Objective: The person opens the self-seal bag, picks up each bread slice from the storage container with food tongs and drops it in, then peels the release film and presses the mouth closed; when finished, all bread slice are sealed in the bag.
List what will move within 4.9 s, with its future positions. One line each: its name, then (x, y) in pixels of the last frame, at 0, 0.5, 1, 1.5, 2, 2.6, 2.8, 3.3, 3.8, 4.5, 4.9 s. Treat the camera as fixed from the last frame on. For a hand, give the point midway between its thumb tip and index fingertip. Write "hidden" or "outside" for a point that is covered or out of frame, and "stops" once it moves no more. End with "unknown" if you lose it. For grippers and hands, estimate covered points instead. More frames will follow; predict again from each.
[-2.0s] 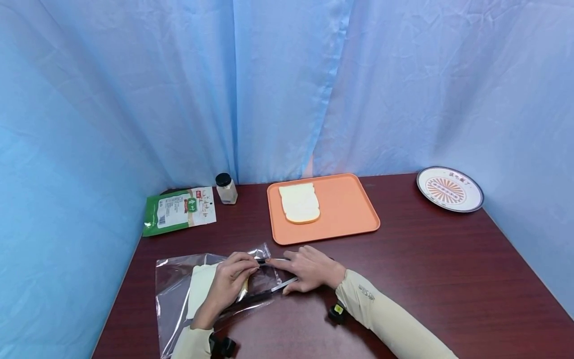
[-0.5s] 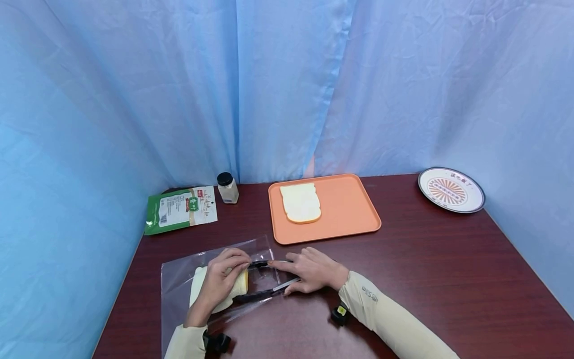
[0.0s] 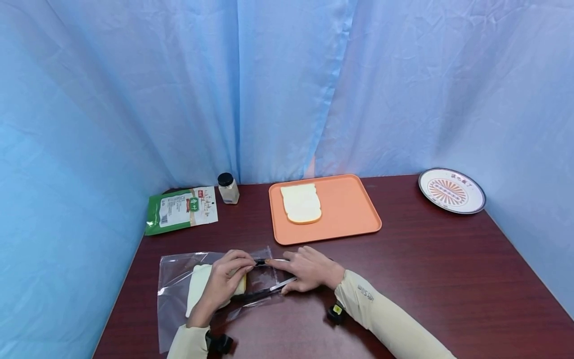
black-tipped metal food tongs: (282, 276) (282, 276) (282, 275) (281, 271) (285, 268) (307, 263) (325, 256) (343, 244) (341, 241) (330, 242) (324, 242)
right hand: (278, 276) (278, 277) (278, 276) (277, 272) (279, 269) (307, 264) (322, 258) (340, 241) (339, 238) (330, 237) (323, 239)

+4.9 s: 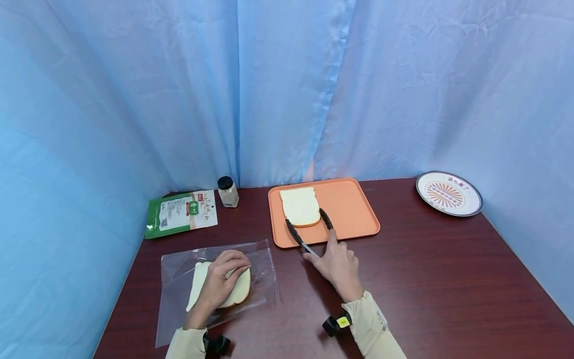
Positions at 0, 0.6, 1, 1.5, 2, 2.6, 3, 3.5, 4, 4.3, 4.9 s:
black-tipped metal food tongs: (323, 244) (318, 242) (319, 243) (322, 242) (329, 242) (345, 240) (356, 244) (364, 262) (357, 272) (352, 274) (339, 276)
white bread slice: (300, 206) (300, 206) (300, 206) (302, 204) (304, 201) (306, 200) (308, 211) (304, 238) (294, 256) (289, 264) (277, 271)
right hand: (322, 241) (318, 239) (319, 241) (322, 241) (329, 239) (343, 238) (355, 244) (363, 263) (356, 273) (352, 276) (340, 277)

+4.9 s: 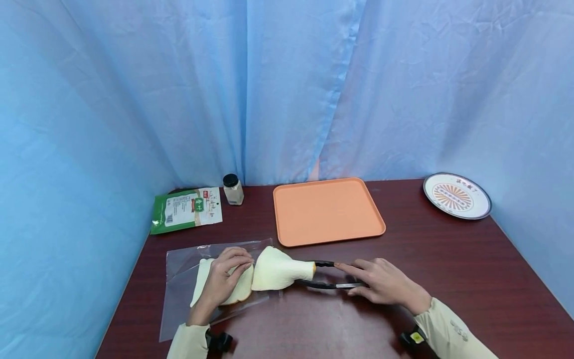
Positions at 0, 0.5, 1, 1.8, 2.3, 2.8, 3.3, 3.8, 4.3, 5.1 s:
black-tipped metal food tongs: (343, 276) (328, 272) (316, 271) (298, 270) (291, 271) (287, 270) (287, 273) (286, 275) stops
white bread slice: (281, 270) (267, 270) (256, 271) (240, 273) (233, 273) (228, 274) (228, 276) (226, 278) stops
right hand: (345, 278) (330, 273) (317, 271) (299, 271) (292, 271) (287, 271) (287, 274) (285, 275) stops

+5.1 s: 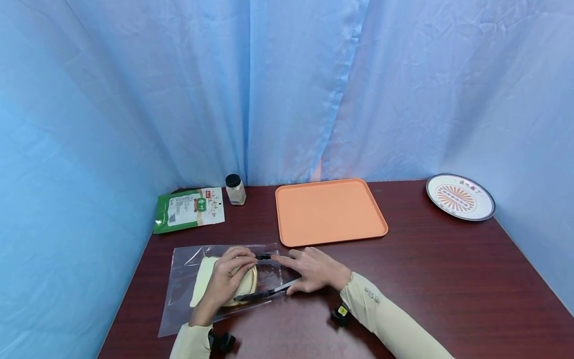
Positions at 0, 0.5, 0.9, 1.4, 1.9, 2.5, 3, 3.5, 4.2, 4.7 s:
black-tipped metal food tongs: (284, 274) (284, 275) (286, 272) (290, 268) (287, 270) (291, 270) (303, 272) (332, 267) (389, 256) (420, 259)
white bread slice: (225, 279) (226, 281) (227, 280) (229, 276) (228, 273) (230, 268) stops
right hand: (283, 274) (284, 274) (284, 273) (289, 269) (287, 270) (290, 271) (302, 272) (333, 268) (391, 256) (420, 257)

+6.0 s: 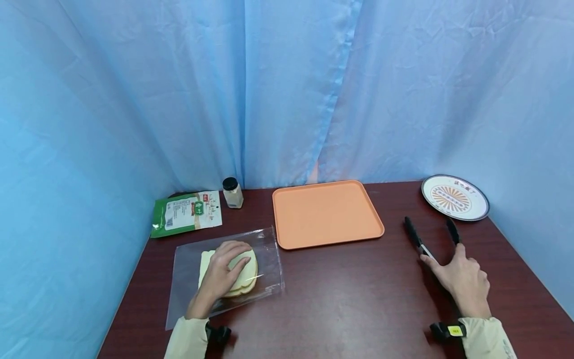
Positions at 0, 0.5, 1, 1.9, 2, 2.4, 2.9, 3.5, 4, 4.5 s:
left hand: (257, 252) (249, 243) (242, 226) (251, 216) (253, 216) (259, 218) (268, 223) (273, 228) stops
right hand: (444, 249) (444, 249) (441, 256) (412, 225) (400, 220) (356, 212) (310, 218) (282, 223) (276, 225) (275, 226)

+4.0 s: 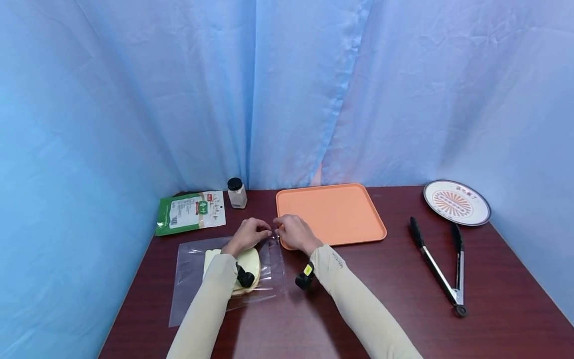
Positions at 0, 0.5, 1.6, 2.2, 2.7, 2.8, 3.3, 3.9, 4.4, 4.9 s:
right hand: (279, 225) (279, 226) (281, 228) (282, 224) (280, 227) (280, 228) (282, 227) (285, 226) (290, 227) (295, 229)

